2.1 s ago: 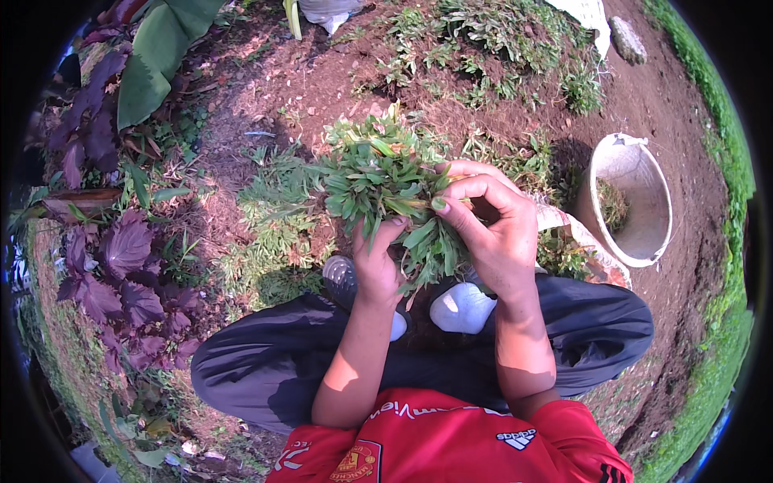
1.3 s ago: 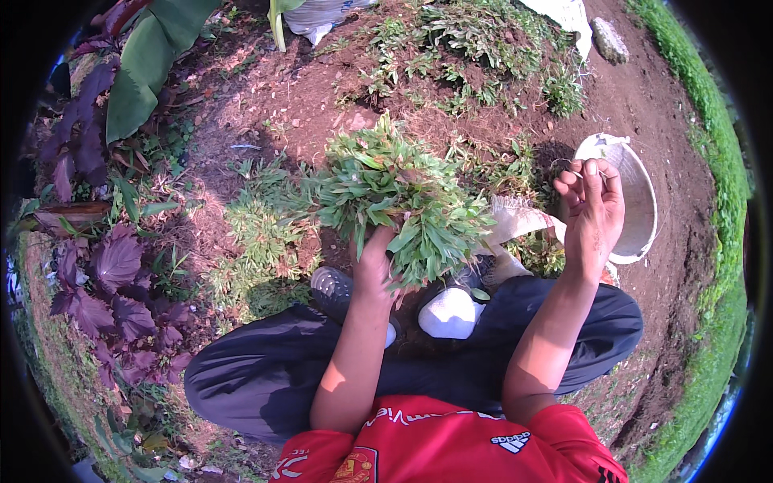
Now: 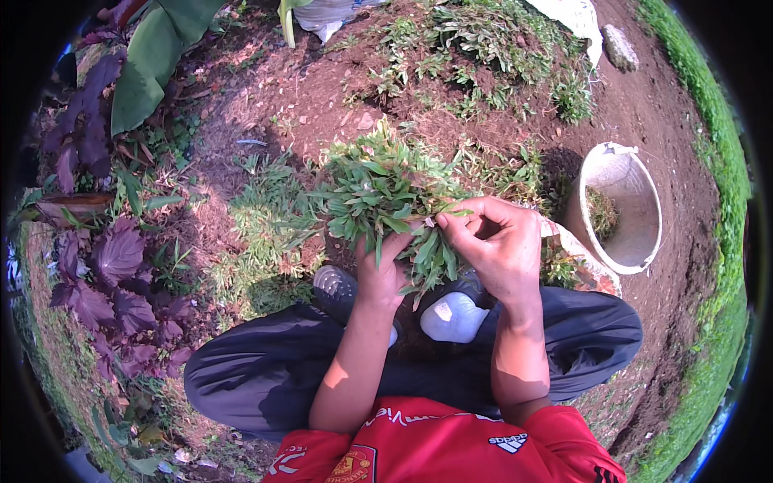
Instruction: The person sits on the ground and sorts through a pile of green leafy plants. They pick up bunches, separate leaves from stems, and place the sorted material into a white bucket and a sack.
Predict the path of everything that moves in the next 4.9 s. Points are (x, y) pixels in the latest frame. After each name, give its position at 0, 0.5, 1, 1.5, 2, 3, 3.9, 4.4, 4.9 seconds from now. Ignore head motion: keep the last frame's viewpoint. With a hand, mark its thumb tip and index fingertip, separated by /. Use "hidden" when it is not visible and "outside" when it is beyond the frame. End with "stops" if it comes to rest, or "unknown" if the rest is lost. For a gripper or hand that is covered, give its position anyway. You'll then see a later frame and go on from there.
bunch of green leafy plants: (389, 199) (393, 202) (394, 202) (435, 196) (430, 202) (406, 195) (395, 199) (402, 192) (404, 199)
left hand: (409, 227)/(407, 202) (406, 221)/(401, 201) (384, 218)/(380, 195) (397, 210)/(414, 193) (429, 229)/(432, 212) (404, 222)/(435, 204) (413, 221)/(430, 210) (402, 217)/(428, 203) (394, 217)/(418, 199)
right hand: (447, 218)/(450, 218) (464, 225)/(463, 225) (524, 200)/(516, 201) (647, 211)/(640, 207) (541, 179)/(554, 159) (454, 219)/(454, 202) (446, 228)/(446, 211) (447, 209)/(455, 208) (469, 196)/(471, 199)

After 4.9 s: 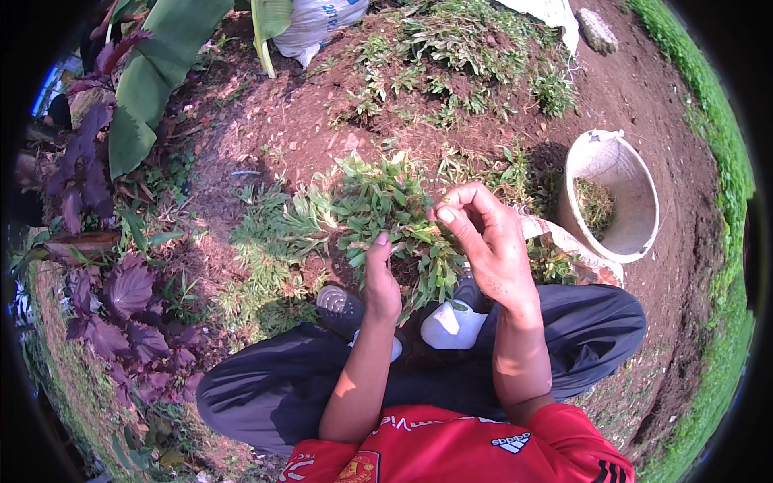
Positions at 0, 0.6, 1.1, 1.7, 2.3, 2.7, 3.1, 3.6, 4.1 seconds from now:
bunch of green leafy plants: (386, 217) (428, 212) (400, 215) (390, 215) (389, 217) (388, 218) (390, 216) (389, 212) (394, 220)
left hand: (378, 236)/(401, 216) (419, 223)/(438, 208) (412, 241)/(437, 223) (414, 245)/(432, 218) (410, 254)/(434, 217) (410, 253)/(436, 227) (411, 252)/(439, 229) (398, 232)/(428, 215) (383, 230)/(402, 212)
right hand: (442, 209)/(446, 212) (599, 195)/(609, 193) (443, 243)/(443, 228) (436, 221)/(441, 221) (444, 220)/(449, 219) (443, 246)/(429, 233) (433, 246)/(433, 232) (435, 229)/(440, 224) (541, 181)/(536, 185)

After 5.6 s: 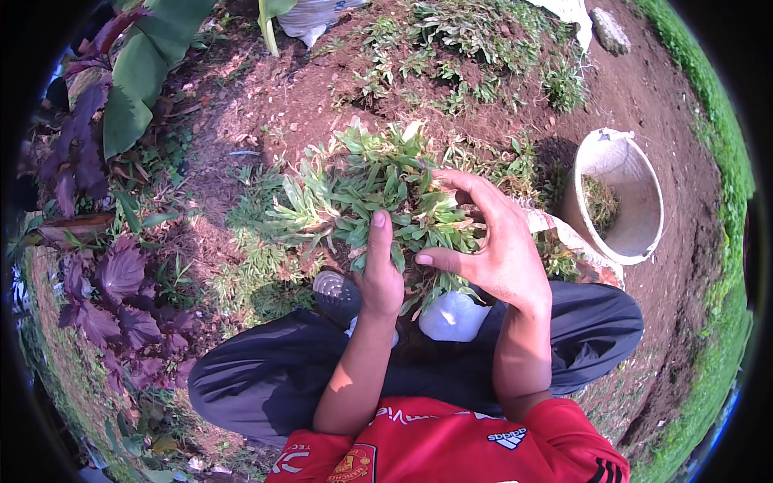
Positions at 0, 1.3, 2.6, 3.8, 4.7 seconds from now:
bunch of green leafy plants: (386, 193) (404, 194) (396, 192) (398, 186) (416, 196)
left hand: (370, 214)/(396, 188) (408, 230)/(396, 191) (417, 239)/(373, 178) (419, 243)/(379, 182) (428, 251)/(388, 185)
right hand: (437, 231)/(446, 183) (441, 208)/(445, 175) (427, 228)/(432, 167) (441, 234)/(437, 217) (550, 189)/(562, 169)

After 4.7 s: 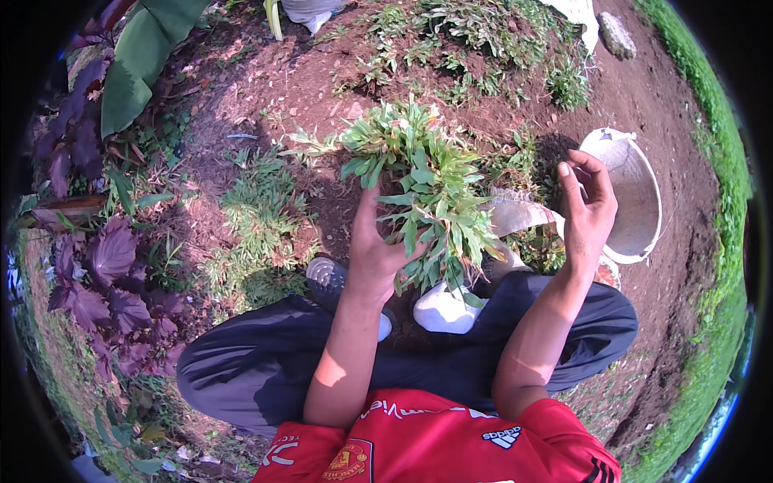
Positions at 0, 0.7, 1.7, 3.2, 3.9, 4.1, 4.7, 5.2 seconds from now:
bunch of green leafy plants: (418, 181) (400, 171) (399, 177) (397, 168) (391, 164) (395, 163) (382, 181) (409, 192)
left hand: (428, 236)/(389, 170) (402, 226)/(364, 163) (406, 224)/(373, 161) (422, 212)/(376, 159) (426, 198)/(375, 157) (430, 193)/(389, 156) (393, 203)/(371, 166) (377, 206)/(383, 186)
right hand: (552, 182)/(564, 163) (454, 208)/(461, 202) (440, 217)/(446, 206) (461, 185)/(437, 171) (444, 195)/(442, 192) (456, 192)/(455, 188) (523, 164)/(519, 158) (579, 169)/(578, 167)

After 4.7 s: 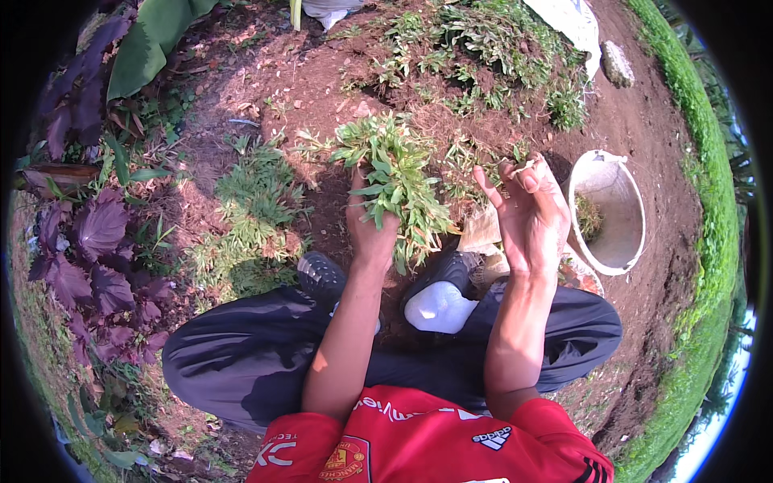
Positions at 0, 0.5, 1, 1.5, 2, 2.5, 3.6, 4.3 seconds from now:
bunch of green leafy plants: (389, 179) (416, 192) (420, 187) (411, 184) (409, 185) (405, 191) (418, 197) (440, 190)
left hand: (398, 201)/(379, 163) (385, 202)/(391, 184) (365, 192)/(388, 176) (384, 191)/(403, 172) (382, 176)/(407, 169) (372, 174)/(404, 168) (329, 188)/(349, 174) (432, 242)/(392, 154)
right hand: (531, 174)/(528, 168) (573, 185)/(572, 183) (474, 231)/(479, 177) (443, 216)/(455, 184) (427, 232)/(428, 217) (443, 202)/(450, 195) (466, 182)/(471, 149) (469, 187)/(472, 150)

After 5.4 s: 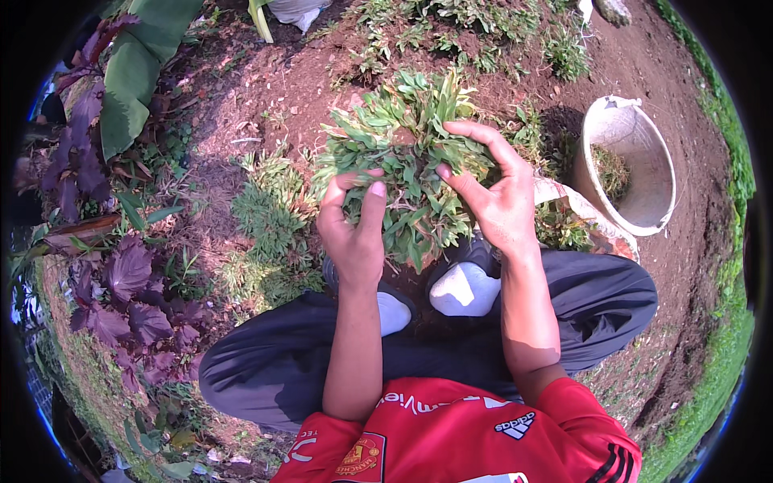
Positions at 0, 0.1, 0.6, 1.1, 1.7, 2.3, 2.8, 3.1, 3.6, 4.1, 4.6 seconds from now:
bunch of green leafy plants: (405, 163) (405, 156) (403, 163) (409, 158) (414, 164) (445, 164) (434, 165) (425, 162) (402, 167) (450, 133) (633, 141)
left hand: (389, 184)/(374, 173) (420, 192)/(373, 170) (372, 175)/(355, 182) (388, 190)/(362, 165) (382, 203)/(366, 168) (420, 192)/(391, 169) (403, 197)/(380, 172) (360, 178)/(363, 163) (379, 175)/(344, 161) (425, 134)/(373, 100) (549, 180)/(522, 84)
right hand: (445, 172)/(450, 128) (452, 167)/(449, 131) (452, 188)/(442, 135) (421, 206)/(416, 176) (428, 176)/(450, 141) (445, 171)/(434, 137) (450, 143)/(453, 133) (465, 162)/(440, 145) (438, 193)/(435, 174) (465, 164)/(455, 121) (649, 158)/(649, 126)

